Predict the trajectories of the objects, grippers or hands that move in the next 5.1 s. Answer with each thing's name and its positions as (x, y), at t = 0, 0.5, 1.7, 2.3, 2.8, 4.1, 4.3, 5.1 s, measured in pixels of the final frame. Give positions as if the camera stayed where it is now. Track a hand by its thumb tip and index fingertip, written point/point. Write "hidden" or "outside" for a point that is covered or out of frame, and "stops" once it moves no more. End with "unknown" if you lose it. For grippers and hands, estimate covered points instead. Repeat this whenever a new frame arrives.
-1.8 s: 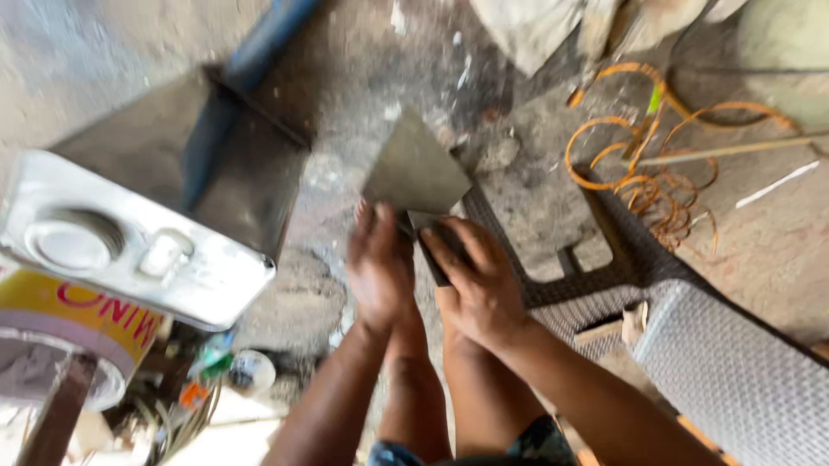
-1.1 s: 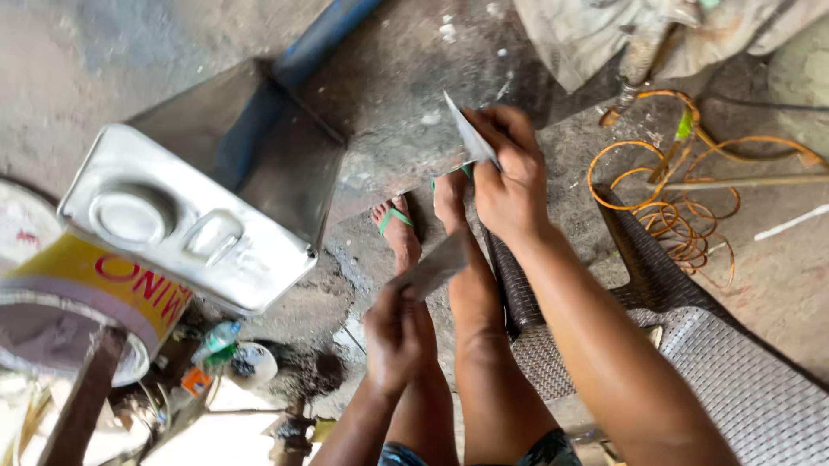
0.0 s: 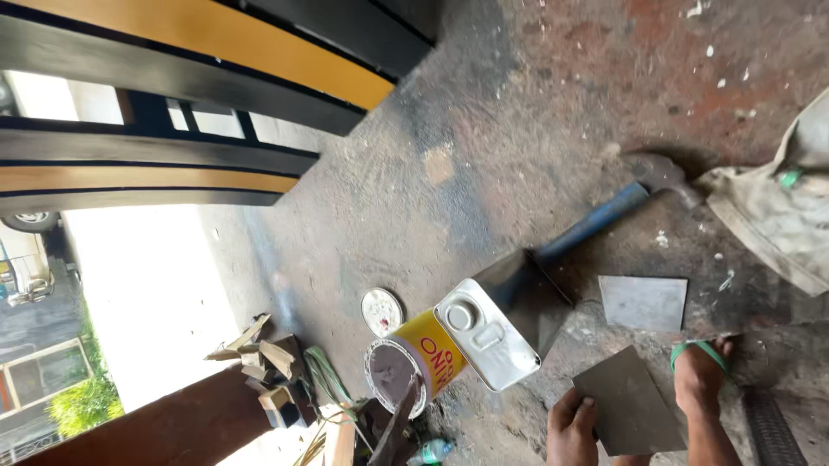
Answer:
light grey metal scraper blade: (644, 303) (644, 303) (768, 341) (753, 329) (691, 305) (712, 303) (806, 343) (689, 324)
dull grey metal scraper blade: (628, 404) (654, 412) (665, 306) (691, 318) (644, 307) (648, 302) (689, 304) (674, 297)
left hand: (595, 400)/(606, 393) (608, 416)/(618, 419) (672, 325)/(631, 285) (670, 328)/(659, 303) (670, 335)/(656, 319) (661, 313)/(646, 311) (647, 310)/(640, 305) (673, 329)/(652, 284)

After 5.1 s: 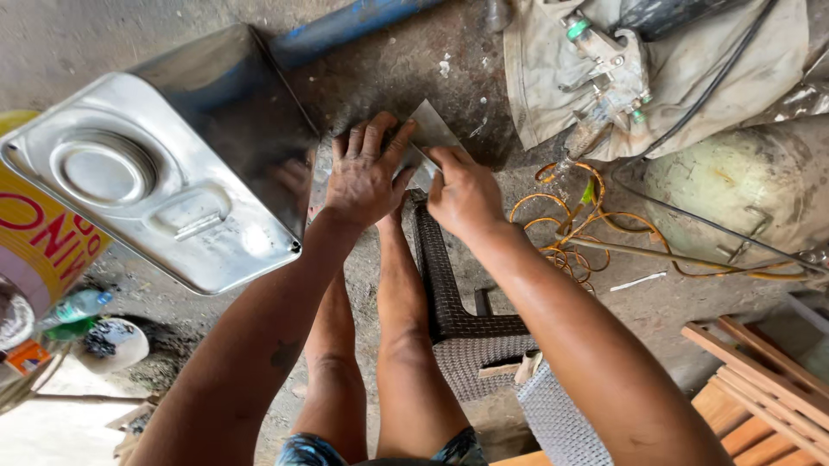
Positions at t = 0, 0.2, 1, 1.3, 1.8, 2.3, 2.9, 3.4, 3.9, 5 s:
light grey metal scraper blade: (426, 168) (440, 166) (433, 168) (559, 145) (512, 155) (475, 165) (431, 186) (485, 143) (460, 118) (423, 128)
dull grey metal scraper blade: (421, 137) (415, 146) (419, 148) (429, 154) (429, 154) (427, 156) (432, 146) (442, 101) (431, 98) (439, 78)
left hand: (413, 173)/(410, 121) (409, 179)/(402, 115) (387, 174)/(384, 122) (482, 311)/(462, 264) (502, 292)/(462, 247) (424, 204)/(406, 139) (401, 176)/(411, 126) (402, 166)/(434, 117) (410, 146)/(405, 85) (412, 161)/(404, 84)
right hand: (441, 171)/(434, 155) (459, 169)/(456, 147) (440, 162)/(444, 143) (574, 136)/(571, 127) (527, 163)/(550, 155) (480, 176)/(475, 149) (439, 194)/(433, 173) (497, 152)/(483, 129) (470, 122)/(451, 98) (447, 139)/(421, 123)

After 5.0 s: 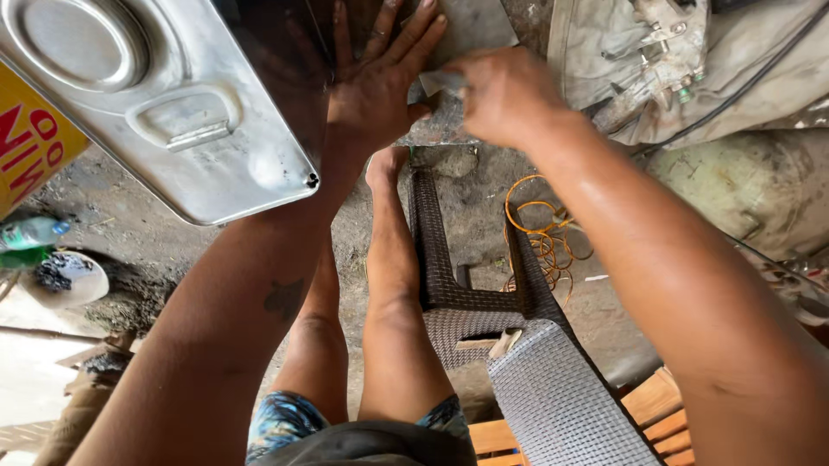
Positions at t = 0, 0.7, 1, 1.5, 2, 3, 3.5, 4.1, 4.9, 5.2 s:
light grey metal scraper blade: (443, 83) (465, 53) (418, 90) (420, 93) (434, 83) (452, 80) (491, 72) (476, 57) (445, 103) (519, 186)
dull grey metal scraper blade: (466, 28) (435, 41) (449, 22) (439, 31) (442, 11) (458, 18) (454, 35) (434, 66) (454, 35) (455, 44)
left hand: (424, 119)/(429, 28) (423, 97)/(404, 14) (422, 100)/(408, 13) (418, 107)/(404, 22) (418, 100)/(407, 12) (426, 97)/(416, 11) (425, 97)/outside (419, 116)/(410, 28) (414, 113)/(397, 7) (446, 83)/outside
right hand: (467, 98)/(441, 77) (478, 63)/(468, 34) (452, 99)/(430, 76) (459, 94)/(425, 77) (472, 76)/(436, 65) (495, 70)/(471, 56) (503, 76)/(493, 49) (483, 78)/(481, 48) (477, 123)/(475, 109) (524, 192)/(518, 187)

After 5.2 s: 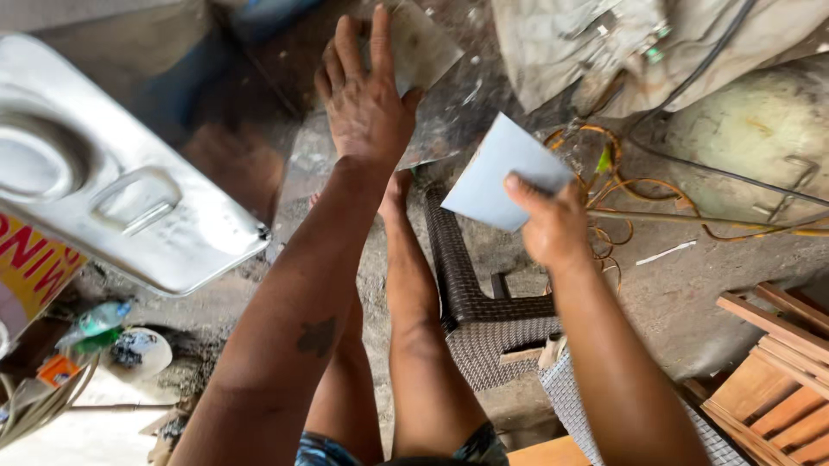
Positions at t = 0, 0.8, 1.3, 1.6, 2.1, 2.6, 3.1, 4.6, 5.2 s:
light grey metal scraper blade: (505, 175) (460, 245) (474, 264) (456, 283) (512, 236) (446, 144) (375, 59) (451, 130) (416, 109)
dull grey metal scraper blade: (414, 47) (410, 92) (407, 123) (407, 123) (407, 123) (398, 115) (353, 93) (389, 115) (380, 115)
left hand: (414, 86)/outside (382, 132)/(392, 103) (442, 209)/(452, 174) (454, 223)/(451, 232) (380, 281)/(376, 274) (383, 165)/(362, 106) (383, 163)/(363, 105) (374, 172)/(362, 125) (367, 171)/(355, 126)
right hand: (510, 180)/(505, 176) (468, 256)/(463, 242) (489, 260)/(478, 249) (468, 271)/(456, 262) (517, 229)/(518, 216) (454, 141)/(453, 108) (390, 74)/(377, 33) (452, 122)/(448, 98) (423, 120)/(414, 95)

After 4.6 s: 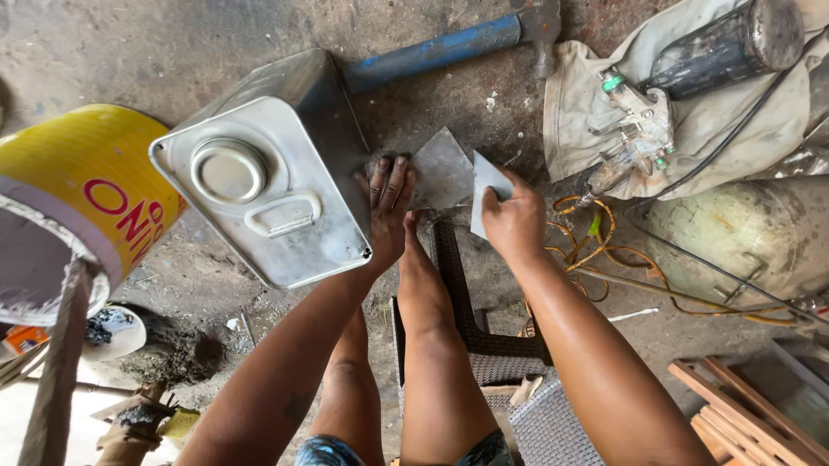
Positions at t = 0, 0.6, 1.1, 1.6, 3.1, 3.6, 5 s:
light grey metal scraper blade: (487, 192) (461, 170) (455, 183) (452, 184) (523, 151) (492, 172) (495, 159)
dull grey metal scraper blade: (438, 171) (432, 170) (428, 167) (433, 160) (454, 165) (471, 155) (467, 156)
left hand: (410, 213)/(409, 173) (405, 211)/(405, 173) (385, 220)/(384, 202) (412, 182)/(413, 169) (455, 207)/(452, 151) (443, 187)/(472, 141) (448, 188)/(436, 131)
right hand: (489, 186)/(488, 166) (465, 179)/(460, 158) (457, 187)/(457, 165) (448, 182)/(453, 175) (531, 164)/(523, 139) (509, 176)/(500, 164) (503, 175)/(499, 156)

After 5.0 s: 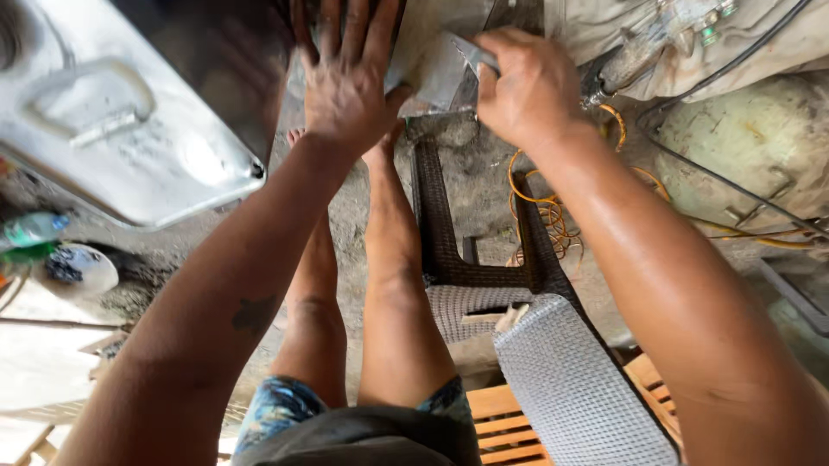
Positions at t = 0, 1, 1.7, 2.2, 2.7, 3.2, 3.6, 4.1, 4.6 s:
light grey metal scraper blade: (471, 53) (444, 43) (438, 110) (432, 79) (460, 165) (362, 181) (463, 226) (421, 293) (400, 343)
dull grey metal scraper blade: (431, 45) (423, 68) (433, 44) (416, 70) (428, 51) (420, 35) (397, 183) (381, 255) (414, 261)
left hand: (413, 97)/(392, 11) (411, 109)/(383, 17) (406, 105)/(394, 5) (389, 107)/(392, 23) (441, 91)/outside (425, 69)/(403, 7) (402, 180)/(400, 151) (383, 265)/(382, 224) (407, 274)/(402, 223)
right hand: (481, 76)/(477, 49) (457, 63)/(451, 28) (446, 109)/(452, 88) (443, 90)/(444, 61) (472, 156)/(470, 151) (363, 200)/(379, 167) (451, 251)/(461, 227) (440, 287)/(427, 265) (447, 259)/(403, 234)

